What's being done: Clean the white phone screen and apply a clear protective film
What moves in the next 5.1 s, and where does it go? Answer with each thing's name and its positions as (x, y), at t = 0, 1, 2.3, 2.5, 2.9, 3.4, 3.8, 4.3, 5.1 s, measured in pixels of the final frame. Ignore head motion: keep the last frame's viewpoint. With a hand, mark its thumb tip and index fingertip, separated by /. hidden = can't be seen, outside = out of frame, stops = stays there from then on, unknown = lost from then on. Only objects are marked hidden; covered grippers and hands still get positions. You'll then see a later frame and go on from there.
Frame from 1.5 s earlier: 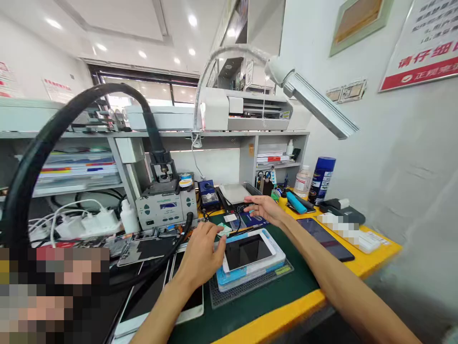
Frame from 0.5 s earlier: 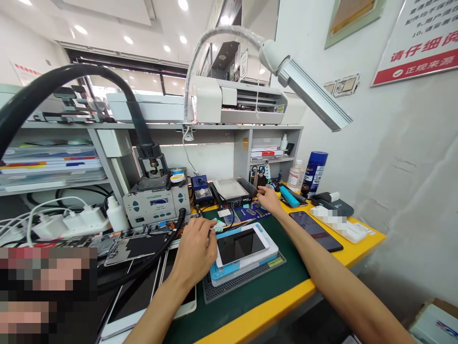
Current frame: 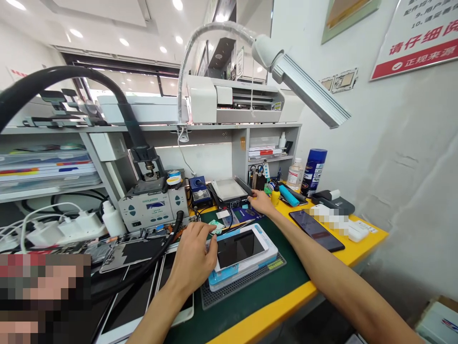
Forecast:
clear protective film: hidden hidden hidden hidden hidden hidden (255, 180) (202, 188) (202, 216)
left hand: (214, 236)/(217, 231) (216, 237)/(219, 233) (216, 238)/(220, 234) (216, 238)/(220, 235) (217, 238)/(219, 235) (217, 239)/(220, 236) (217, 237)/(220, 233) (204, 220)/(202, 211) (210, 222)/(194, 206)
right hand: (248, 196)/(249, 192) (247, 196)/(246, 191) (252, 192)/(252, 190) (255, 193)/(257, 191) (254, 194)/(255, 192) (256, 191)/(256, 192) (262, 177)/(260, 179) (235, 194)/(228, 195) (217, 228)/(206, 222)

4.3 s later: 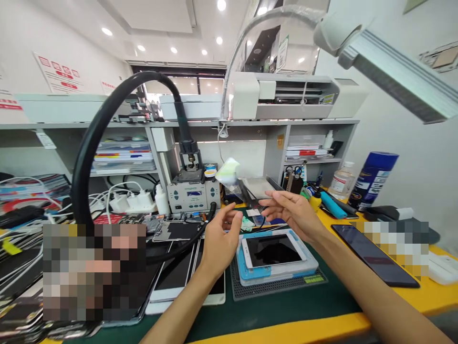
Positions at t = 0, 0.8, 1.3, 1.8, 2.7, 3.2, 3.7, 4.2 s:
clear protective film: (240, 183) (239, 210) (240, 211) (240, 213) (241, 213) (239, 213) (232, 193) (231, 190)
left hand: (241, 214)/(238, 205) (247, 217)/(229, 200) (248, 219)/(230, 200) (246, 221)/(228, 202) (245, 220)/(228, 202) (242, 217)/(228, 201) (234, 209)/(229, 203) (235, 210)/(229, 205)
right hand: (274, 194)/(265, 194) (255, 225)/(243, 217) (254, 225)/(244, 217) (253, 229)/(241, 219) (253, 230)/(239, 217) (253, 227)/(239, 217) (260, 208)/(252, 207) (260, 212)/(254, 210)

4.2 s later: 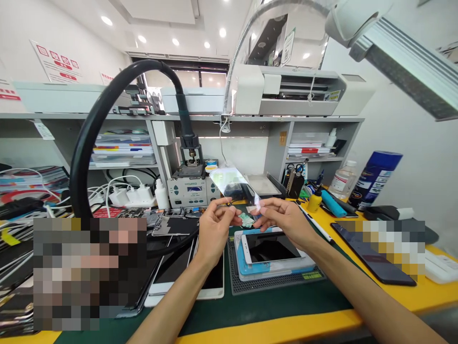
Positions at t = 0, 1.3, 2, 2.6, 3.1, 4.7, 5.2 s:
clear protective film: (232, 185) (260, 200) (255, 195) (247, 205) (246, 207) stops
left hand: (236, 206)/(230, 201) (246, 220)/(250, 210) (232, 208)/(237, 201) (220, 205)/(228, 201) (219, 205)/(228, 203) unknown
right hand: (261, 208)/(255, 206) (285, 191)/(279, 184) (285, 194)/(277, 194) (274, 208)/(270, 212) (272, 209)/(269, 213) (271, 209)/(263, 209) (268, 204)/(263, 204)

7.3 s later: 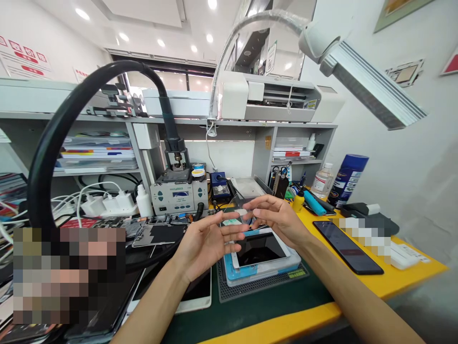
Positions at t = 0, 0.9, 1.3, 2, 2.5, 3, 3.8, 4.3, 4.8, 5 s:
clear protective film: (237, 214) (239, 209) (237, 208) (234, 208) (232, 210) (238, 210) (256, 189) stops
clear film backing sheet: hidden hidden hidden hidden (219, 212) (217, 199) (197, 199) (183, 204) (199, 201) (215, 202)
left hand: (223, 212)/(240, 215) (224, 212)/(234, 212) (222, 211)/(232, 211) (217, 206)/(227, 207) (212, 205)/(222, 206) (207, 202)/(217, 204) (192, 196)/(201, 195) (190, 202)/(182, 193) (204, 214)/(194, 194) (213, 217)/(203, 195)
right hand: (254, 212)/(252, 206) (254, 208)/(251, 206) (254, 208)/(252, 206) (252, 211)/(250, 209) (251, 213)/(248, 212) (253, 212)/(249, 209) (272, 195)/(266, 185) (267, 198)/(263, 188) (271, 197)/(267, 187) (273, 195)/(269, 183)

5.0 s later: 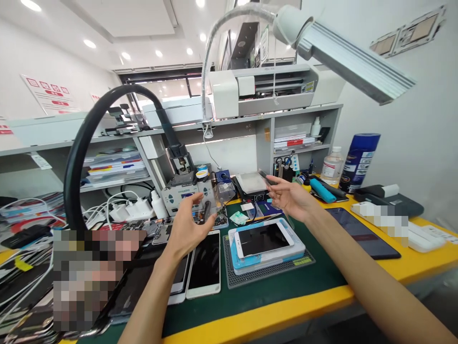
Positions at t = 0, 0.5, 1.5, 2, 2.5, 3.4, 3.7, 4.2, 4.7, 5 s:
clear protective film: (256, 182) (277, 174) (280, 178) (277, 176) (272, 181) (257, 223) (262, 233) (268, 242) (267, 239) (262, 221)
clear film backing sheet: (215, 200) (234, 189) (253, 181) stops
left hand: (214, 213)/(204, 194) (246, 196)/(236, 180) (254, 178)/(250, 174) unknown
right hand: (272, 188)/(269, 176) (288, 181)/(286, 172) (292, 177)/(289, 171) (289, 178)/(283, 174) (282, 179)/(277, 179) (275, 224)/(256, 210) (278, 231)/(254, 212) (281, 240)/(246, 205) (283, 227)/(252, 202) (280, 194)/(266, 191)

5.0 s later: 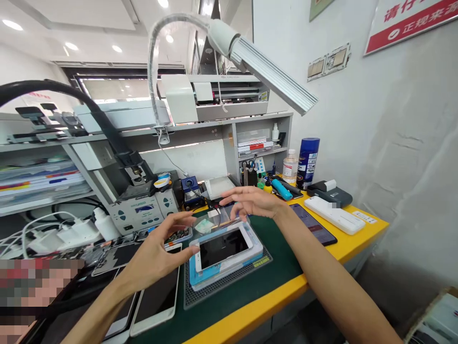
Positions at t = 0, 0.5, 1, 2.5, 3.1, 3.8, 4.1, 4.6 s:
clear protective film: (217, 229) (213, 228) (214, 239) (220, 245) stops
left hand: (194, 247)/(192, 215) (195, 256)/(194, 240) (198, 263)/(198, 250) (199, 268)/(199, 253) (200, 267)/(199, 253) (189, 270)/(197, 255) stops
right hand: (234, 199)/(222, 197) (232, 200)/(226, 200) (228, 203)/(223, 205) (233, 228)/(234, 227) stops

